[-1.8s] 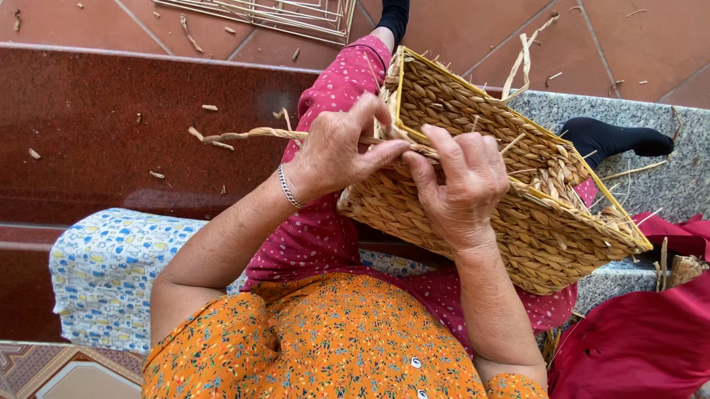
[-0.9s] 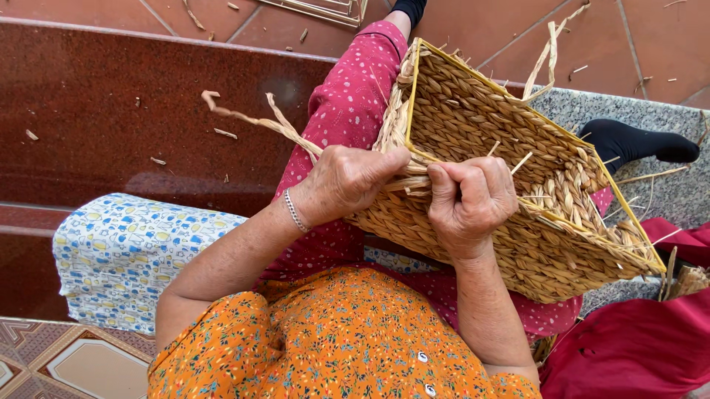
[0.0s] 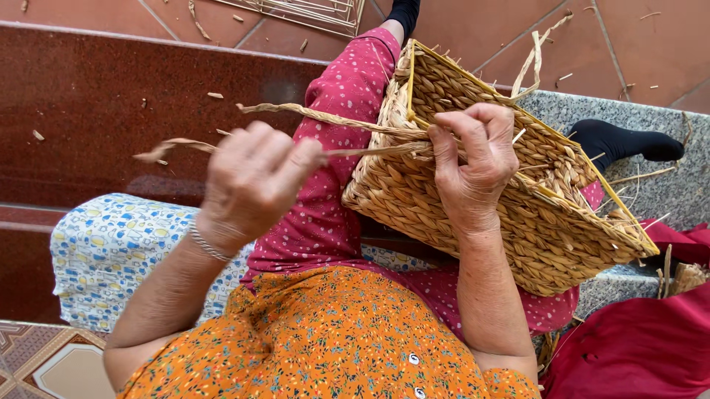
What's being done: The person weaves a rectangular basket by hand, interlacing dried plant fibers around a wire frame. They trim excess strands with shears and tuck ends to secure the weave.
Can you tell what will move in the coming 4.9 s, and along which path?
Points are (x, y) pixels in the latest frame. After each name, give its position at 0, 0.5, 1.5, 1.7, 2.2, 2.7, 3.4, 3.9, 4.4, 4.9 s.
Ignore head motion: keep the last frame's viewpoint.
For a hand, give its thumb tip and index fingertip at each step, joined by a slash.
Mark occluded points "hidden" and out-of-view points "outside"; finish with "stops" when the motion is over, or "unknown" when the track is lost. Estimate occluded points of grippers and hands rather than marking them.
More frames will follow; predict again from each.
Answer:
woven rectangular basket: (499, 177) (489, 178) (491, 174) (491, 173) (495, 175) (499, 177) (515, 185) (509, 199) (472, 104) (506, 84)
left hand: (322, 163)/(308, 148) (343, 139)/(346, 122) (411, 118)/(413, 117) (409, 130)/(421, 128) (415, 135)/(417, 132) (378, 4)/outside (400, 9)/(404, 13) (410, 152)/(414, 106) (417, 40)/outside (465, 30)/outside
right hand: (431, 123)/(444, 117) (416, 155)/(416, 146) (417, 158)/(417, 143) (414, 156)/(419, 140) (403, 172)/(426, 144) (417, 180)/(440, 139) (500, 192)/(508, 183) (541, 321)/(547, 315) (457, 332)/(498, 359) (450, 351)/(465, 372)

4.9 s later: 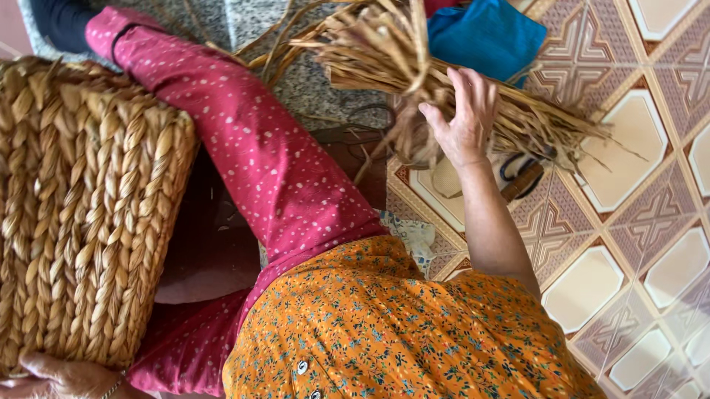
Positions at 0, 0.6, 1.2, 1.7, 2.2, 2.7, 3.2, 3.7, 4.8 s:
woven rectangular basket: (78, 211) (51, 231) (43, 266) outside (43, 300) (36, 308) (29, 316) (41, 305) (32, 322)
dark metal shears: (361, 133) (335, 135) (377, 122) (299, 192) (95, 203) (80, 216) (100, 177) (84, 182) (155, 130)
left hand: (38, 351)/outside (6, 379)/outside (11, 384)/outside (5, 336)/outside (6, 251)/(2, 252) outside outside (17, 226)/(1, 215) (0, 181)/outside
right hand: (427, 110)/(454, 80) (358, 130)/(344, 124) (361, 143)/(358, 104) (288, 231)/(251, 186) (116, 240)/(21, 216) (101, 253)/(23, 219) (133, 212)/(35, 186) (125, 209)/(29, 188) (172, 179)/(115, 120)

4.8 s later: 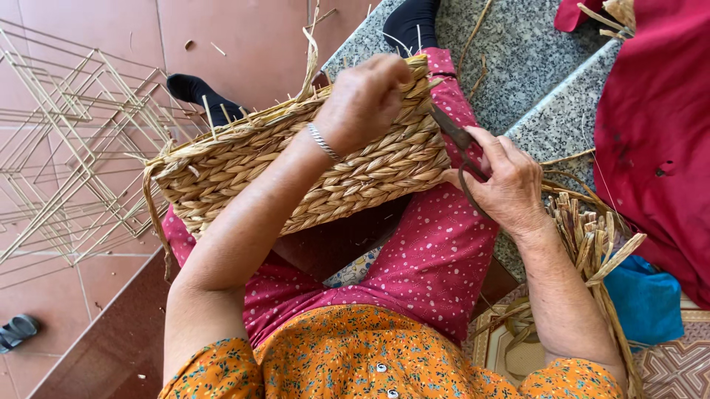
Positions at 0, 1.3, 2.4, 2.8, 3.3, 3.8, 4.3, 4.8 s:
woven rectangular basket: (305, 155) (323, 160) (335, 160) (335, 162) (330, 161) (328, 158) (324, 157) (320, 164)
dark metal shears: (466, 146) (467, 142) (487, 123) (491, 126) (458, 137) (458, 140) (451, 137) (467, 147)
left hand: (390, 91)/(394, 86) (448, 79)/(449, 82) (451, 33)/(460, 31) (421, 70)/(413, 71) (426, 77)/(425, 64) (431, 79)/(438, 62) (443, 78)/(447, 61) (401, 32)/(432, 13)
right hand: (444, 175)/(469, 128) (447, 169)/(474, 121) (454, 155)/(486, 108) (463, 148)/(481, 103) (436, 160)/(462, 116) (435, 155)/(469, 120) (431, 141)/(459, 114) (442, 176)/(469, 119)

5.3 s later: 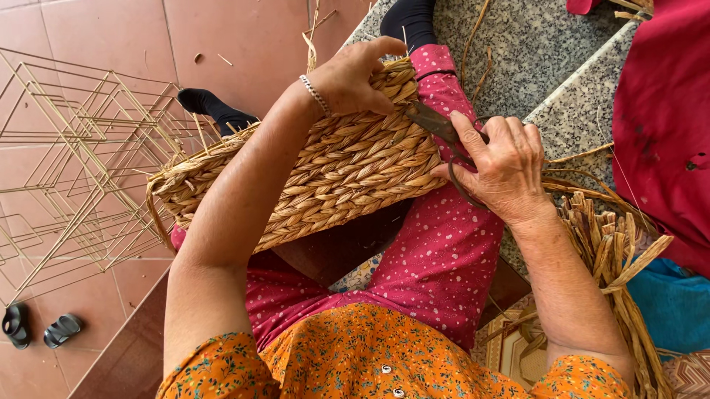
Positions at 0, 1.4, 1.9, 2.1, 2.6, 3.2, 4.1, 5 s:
dark metal shears: (455, 139) (449, 141) (442, 137) (444, 138) (464, 165) (477, 141) (436, 127) (387, 142)
left hand: (391, 109)/(406, 43) (386, 117)/(418, 53) (387, 125)/(425, 56) (387, 126)/(426, 57) (391, 126)/(426, 58) (397, 97)/(409, 88) (361, 222)/(357, 218) (217, 221)/(197, 215)
right hand: (434, 172)/(454, 114) (430, 173)/(448, 118) (424, 174)/(443, 110) (423, 174)/(444, 109) (447, 166)/(456, 125) (451, 170)/(480, 116) (416, 152)/(444, 99) (373, 177)/(377, 119)

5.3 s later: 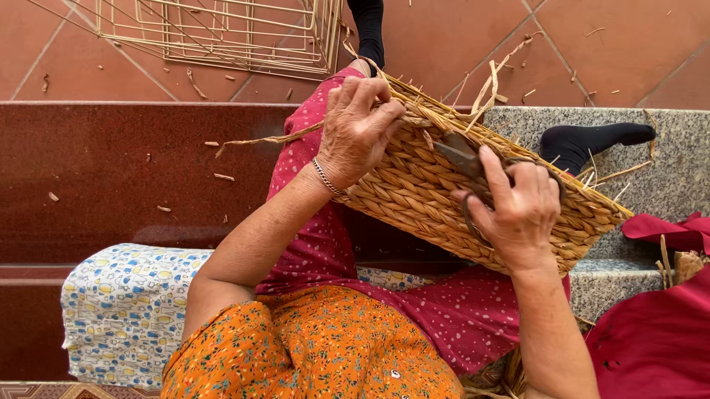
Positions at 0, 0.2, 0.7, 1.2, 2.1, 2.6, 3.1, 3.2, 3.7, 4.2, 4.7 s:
woven rectangular basket: (472, 181) (468, 177) (467, 174) (468, 173) (470, 166) (470, 165) (470, 170) (470, 172) (485, 189) (491, 188) (458, 193)
dark metal shears: (477, 168) (467, 158) (458, 154) (490, 155) (460, 148) (453, 153) (455, 233) (425, 266) hidden hidden hidden
left hand: (404, 120)/(400, 107) (412, 117)/(405, 111) (409, 116)/(401, 117) (433, 152)/(410, 148) (417, 143)/(407, 142) (413, 150)/(405, 152) (380, 99)/(365, 73) (387, 100)/(378, 72) (393, 108)/(408, 93) (397, 114)/(402, 109) (494, 306)/(536, 276)
right hand: (461, 191)/(488, 150) (451, 179)/(472, 135) (441, 173)/(471, 128) (472, 179)/(501, 136) (444, 162)/(464, 124) (439, 167)/(459, 125) (433, 248)/(454, 208) (416, 283)/(428, 243) (390, 254)/(392, 222) (413, 246)/(393, 223) (491, 272)/(460, 233)

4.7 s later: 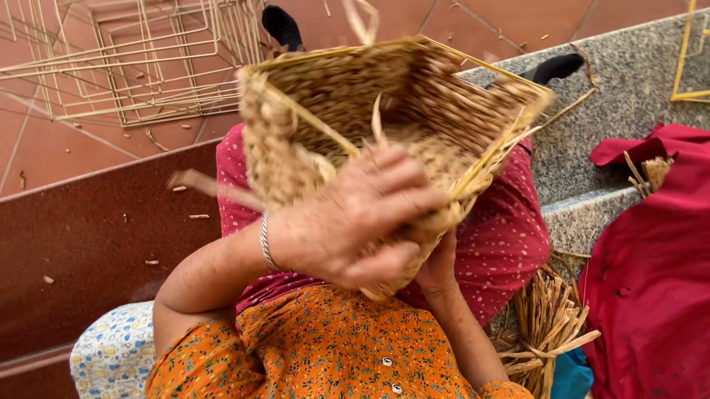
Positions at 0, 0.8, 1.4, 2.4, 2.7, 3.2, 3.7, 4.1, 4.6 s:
woven rectangular basket: (388, 155) (376, 173) (425, 201) (421, 202) (416, 195) (398, 201) (398, 186) (402, 187) (433, 183)
left hand: (412, 247)/(439, 203) (466, 222)/(489, 212) (446, 132)/(429, 130) (487, 240)/(482, 235) (474, 239)/(480, 236) (494, 241)/(486, 234) (482, 237)/(467, 229) (491, 237)/(488, 224) (531, 366)/(592, 362)
right hand: (449, 224)/(416, 197) (432, 261)/(412, 248) (494, 301)/(505, 288) (467, 271)/(489, 270) (466, 272)/(487, 270) (475, 263)/(497, 260) (471, 250)/(496, 249) (482, 254)/(515, 252) (550, 280)/(532, 262)

